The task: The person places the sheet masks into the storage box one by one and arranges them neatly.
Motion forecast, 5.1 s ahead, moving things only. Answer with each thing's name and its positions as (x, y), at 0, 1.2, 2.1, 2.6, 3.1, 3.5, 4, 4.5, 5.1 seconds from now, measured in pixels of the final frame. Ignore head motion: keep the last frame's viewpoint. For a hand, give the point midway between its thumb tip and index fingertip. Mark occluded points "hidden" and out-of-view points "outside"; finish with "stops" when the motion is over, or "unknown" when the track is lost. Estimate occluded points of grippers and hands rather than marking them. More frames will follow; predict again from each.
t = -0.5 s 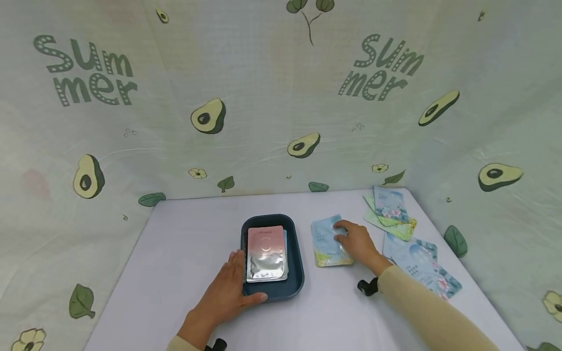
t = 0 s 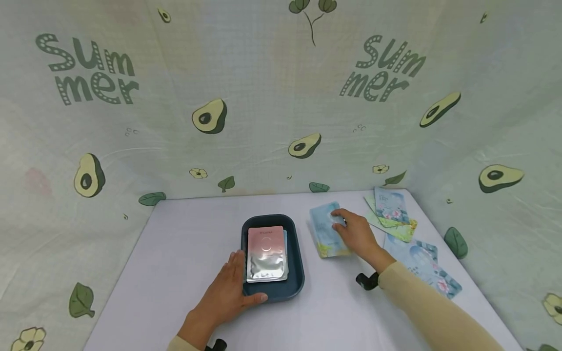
light blue sheet mask with yellow flowers: (330, 230) (269, 244) (264, 249) stops
blue sheet mask with pink flowers: (429, 273) (429, 273) (429, 273) (429, 273) (429, 273) (427, 270) (406, 264) (341, 243) (325, 244)
right hand: (335, 223) (276, 234) (272, 239) (290, 227) (355, 243) (405, 265) (399, 277) (340, 261) (331, 257)

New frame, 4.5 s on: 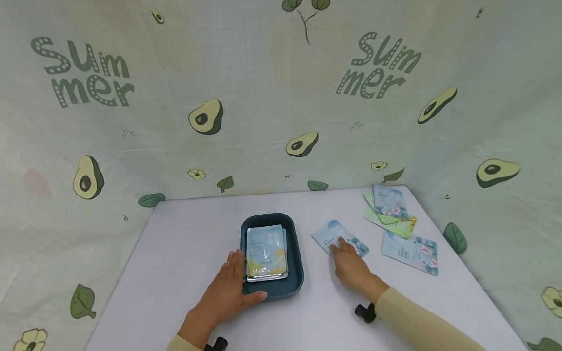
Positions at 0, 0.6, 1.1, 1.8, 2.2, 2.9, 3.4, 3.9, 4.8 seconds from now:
blue sheet mask with pink flowers: (340, 241) (323, 242) (325, 244) (326, 246) (328, 242) (332, 242) (329, 238) (330, 228) (281, 233)
right hand: (339, 259) (330, 254) (326, 236) (326, 241) (329, 234) (336, 226) (336, 227) (338, 216) (286, 219)

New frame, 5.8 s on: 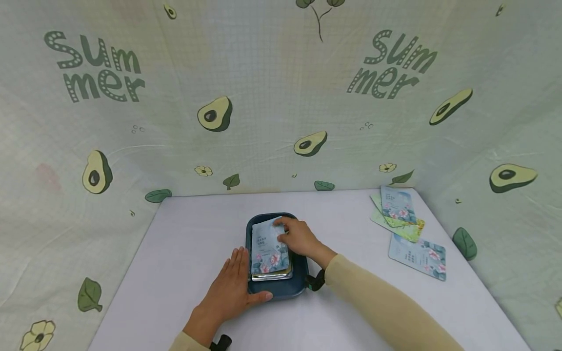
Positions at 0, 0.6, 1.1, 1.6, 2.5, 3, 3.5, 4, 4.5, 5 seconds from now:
blue sheet mask with pink flowers: (398, 205) (398, 205) (398, 205) (398, 205) (398, 203) (383, 207) (355, 230) (352, 239) stops
green sheet mask with yellow flowers: (395, 226) (395, 226) (395, 226) (395, 226) (389, 223) (383, 222) (372, 226) (365, 226) stops
right hand: (276, 233) (285, 223) (325, 226) (399, 251) (396, 225) (370, 230) (348, 264) (360, 235) (357, 232) (354, 232)

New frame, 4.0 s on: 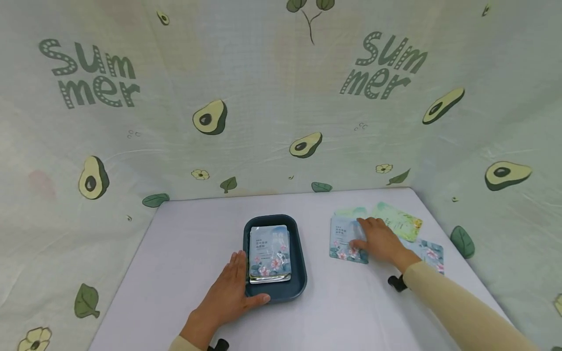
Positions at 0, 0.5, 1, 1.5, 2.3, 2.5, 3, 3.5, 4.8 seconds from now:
blue sheet mask with pink flowers: (349, 240) (348, 239) (345, 239) (341, 234) (331, 232) (329, 226) (308, 224) (278, 241) (268, 248)
right hand: (357, 236) (355, 233) (351, 232) (347, 226) (338, 221) (337, 216) (315, 214) (283, 229) (281, 230)

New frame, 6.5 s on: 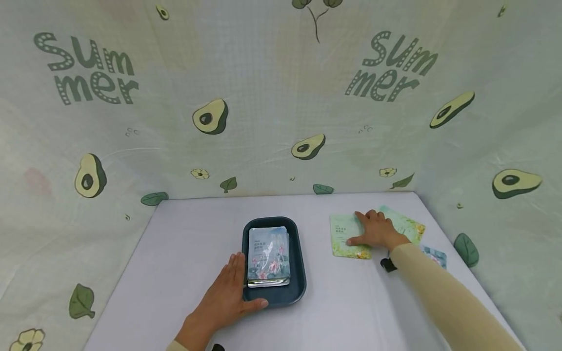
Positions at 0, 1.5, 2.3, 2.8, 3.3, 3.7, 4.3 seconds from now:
green sheet mask with yellow flowers: (350, 236) (344, 242) (333, 231) (315, 225) (277, 242) (269, 248) (268, 251)
right hand: (355, 229) (352, 227) (347, 219) (330, 214) (288, 229) (278, 236) (278, 239)

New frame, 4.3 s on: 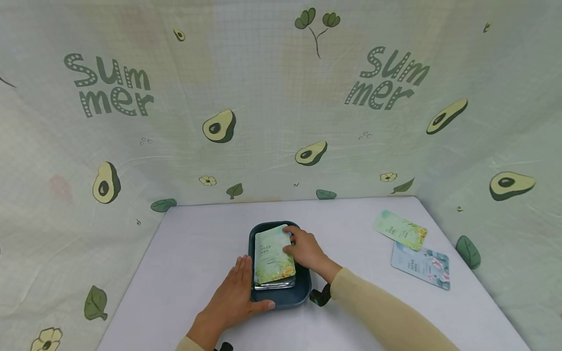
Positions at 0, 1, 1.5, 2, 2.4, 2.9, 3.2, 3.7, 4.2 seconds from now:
green sheet mask with yellow flowers: (401, 230) (401, 230) (399, 228) (368, 235) (352, 242) stops
right hand: (284, 242) (345, 226) (402, 241) (357, 257) (344, 265) (359, 233) (359, 236) (355, 241) (355, 235)

